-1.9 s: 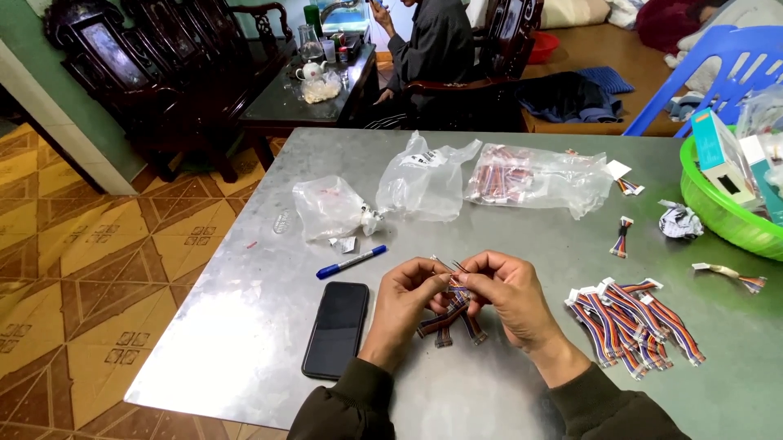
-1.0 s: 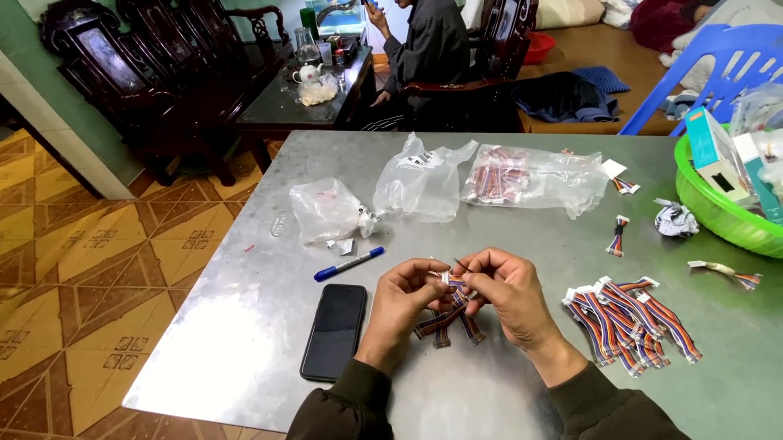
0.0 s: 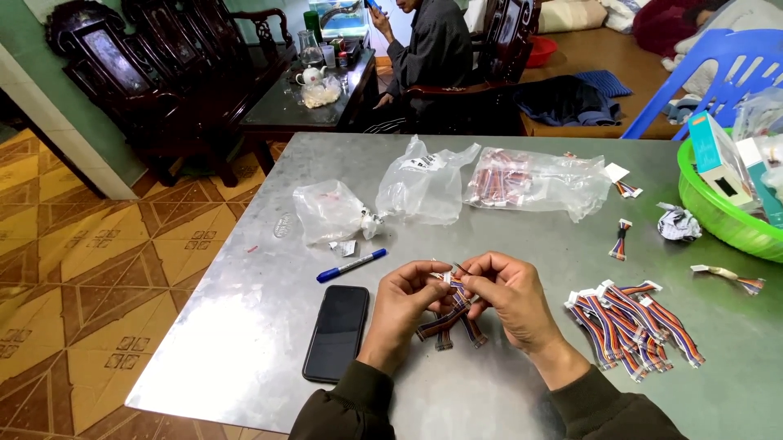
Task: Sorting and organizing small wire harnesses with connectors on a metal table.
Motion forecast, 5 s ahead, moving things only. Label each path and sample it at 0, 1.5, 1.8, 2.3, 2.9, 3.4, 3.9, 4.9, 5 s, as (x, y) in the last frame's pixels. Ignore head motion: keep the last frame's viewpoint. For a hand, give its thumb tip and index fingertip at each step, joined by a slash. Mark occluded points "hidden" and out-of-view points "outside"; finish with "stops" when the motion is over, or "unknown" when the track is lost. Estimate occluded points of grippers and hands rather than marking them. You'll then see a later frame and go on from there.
right hand: (461, 281)/(468, 285) (458, 282)/(462, 285) stops

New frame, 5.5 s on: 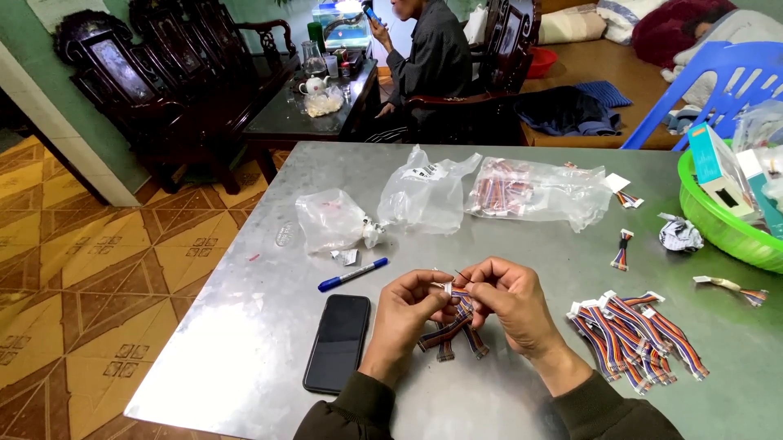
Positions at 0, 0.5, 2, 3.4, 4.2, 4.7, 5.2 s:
right hand: (467, 286)/(472, 295) (467, 288)/(472, 296) (461, 287)/(467, 295) (457, 284)/(461, 294) stops

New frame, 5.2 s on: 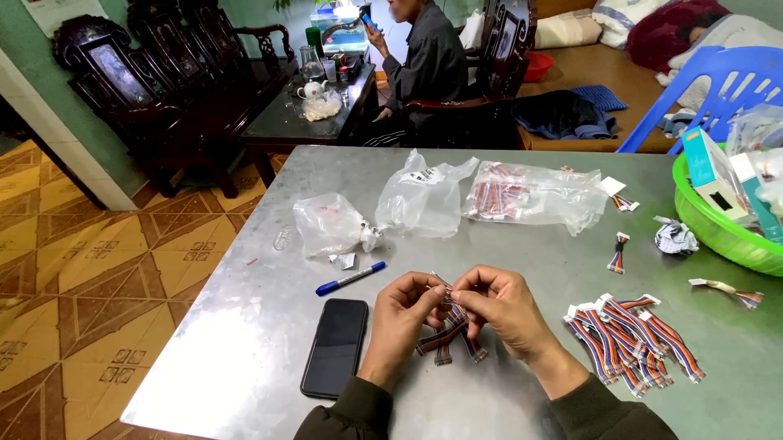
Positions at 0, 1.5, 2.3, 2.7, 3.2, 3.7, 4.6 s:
right hand: (452, 294)/(455, 302) (467, 284)/(468, 296) (461, 289)/(466, 296) stops

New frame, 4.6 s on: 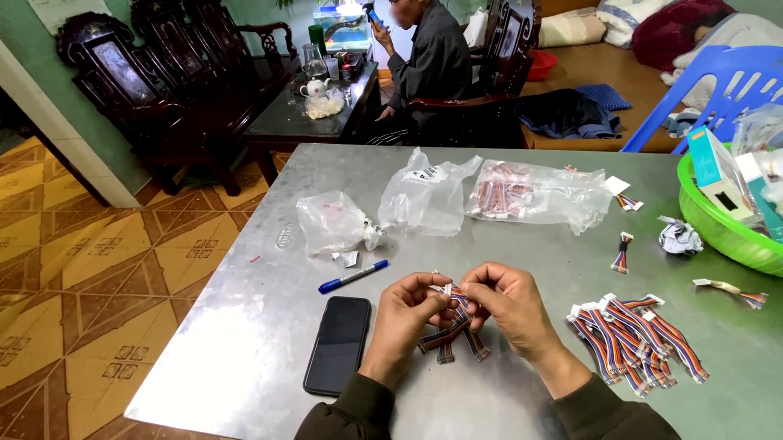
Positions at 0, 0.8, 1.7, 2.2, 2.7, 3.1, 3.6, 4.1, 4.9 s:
multicolored wire harness with white connector: (462, 299) (462, 300) (459, 300) (459, 301) (459, 301) (486, 305) (633, 326) stops
multicolored ribbon wire harness: (444, 337) (444, 337) (444, 337) (444, 337) (444, 337) (444, 337) (444, 337) (447, 337) (459, 294)
left hand: (446, 296)/(451, 284) (446, 295)/(451, 285) (444, 286)/(448, 296) (441, 285)/(445, 298) (444, 285)/(447, 298) (440, 286)/(443, 282) (428, 281)/(432, 274) (427, 281)/(432, 275) (453, 299)/(452, 304)
right hand: (462, 286)/(462, 296) (456, 291)/(462, 302) (453, 292)/(460, 305) (450, 300)/(456, 307) (450, 297)/(456, 308) (471, 299)/(480, 305) (613, 309)/(624, 312) (466, 332)/(456, 317) (473, 281)/(474, 262)

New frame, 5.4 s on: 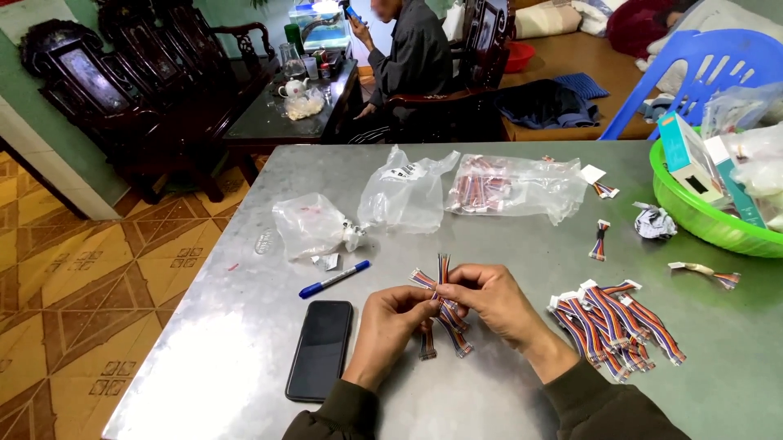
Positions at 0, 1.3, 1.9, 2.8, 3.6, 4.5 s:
multicolored ribbon wire harness: (442, 284) (426, 295) (432, 307) (437, 286) stops
left hand: (438, 302)/(442, 302) (428, 287)/(427, 285) (433, 295)/(430, 305) (445, 306)/(439, 313) (454, 318)/(441, 325) (450, 312)/(435, 323)
right hand: (437, 288)/(439, 299) (422, 295)/(443, 310) (432, 315)/(451, 320) (429, 286)/(444, 301) (441, 278)/(448, 288) (433, 287)/(449, 300)

